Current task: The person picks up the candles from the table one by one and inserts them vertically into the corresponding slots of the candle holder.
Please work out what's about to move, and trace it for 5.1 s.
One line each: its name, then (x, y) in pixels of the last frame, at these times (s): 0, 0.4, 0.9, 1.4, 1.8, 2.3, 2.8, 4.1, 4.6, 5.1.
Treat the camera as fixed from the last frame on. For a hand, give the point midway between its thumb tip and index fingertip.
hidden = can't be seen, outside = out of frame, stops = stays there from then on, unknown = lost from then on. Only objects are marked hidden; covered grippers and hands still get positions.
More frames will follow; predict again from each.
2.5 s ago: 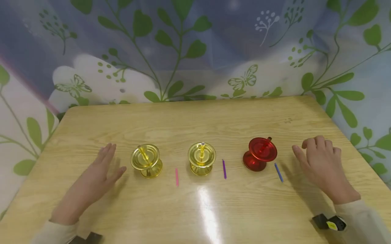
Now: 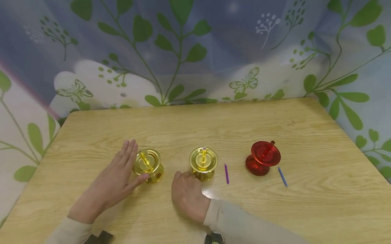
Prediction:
pink candle: hidden hidden hidden (148, 152) (135, 144) (135, 143) (136, 145) stops
right hand: (185, 182) (179, 182) (169, 174) (153, 156) (142, 148) (139, 145) (142, 149) (155, 161) (163, 165) (172, 167)

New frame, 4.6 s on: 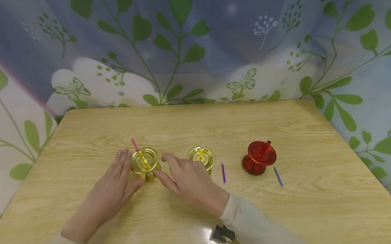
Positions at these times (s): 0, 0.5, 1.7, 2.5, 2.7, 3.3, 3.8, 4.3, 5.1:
left hand: (141, 164) (143, 165) (153, 166) (174, 163) (180, 162) (192, 158) (195, 156) (196, 153) (197, 154)
right hand: (161, 163) (170, 165) (198, 165) (213, 161) (217, 162) (220, 164) (224, 167) (223, 171) (218, 169)

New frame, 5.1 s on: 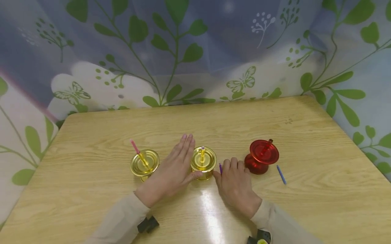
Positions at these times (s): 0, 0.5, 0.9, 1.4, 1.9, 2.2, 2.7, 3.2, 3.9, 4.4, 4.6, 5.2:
purple candle: (221, 169) (223, 168) (222, 167) hidden hidden hidden (223, 157) (222, 156) stops
right hand: (220, 169) (224, 169) (225, 170) (225, 171) (224, 164) (224, 162) (225, 159) stops

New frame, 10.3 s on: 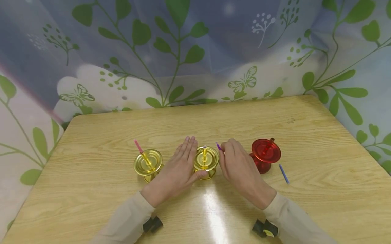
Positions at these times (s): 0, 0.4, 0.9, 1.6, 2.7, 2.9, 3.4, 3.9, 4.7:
purple candle: (220, 148) (218, 147) (215, 145) (213, 140) (208, 138) (207, 138) stops
right hand: (221, 150) (220, 149) (216, 147) (213, 142) (208, 138) (207, 137) (206, 138) stops

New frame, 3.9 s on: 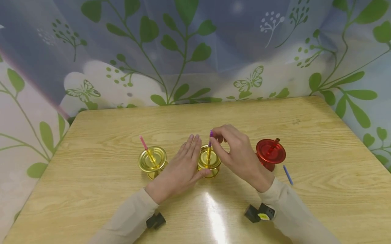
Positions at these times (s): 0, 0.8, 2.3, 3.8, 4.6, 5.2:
right hand: (211, 137) (209, 137) (213, 137) (281, 157) (295, 168) (295, 172)

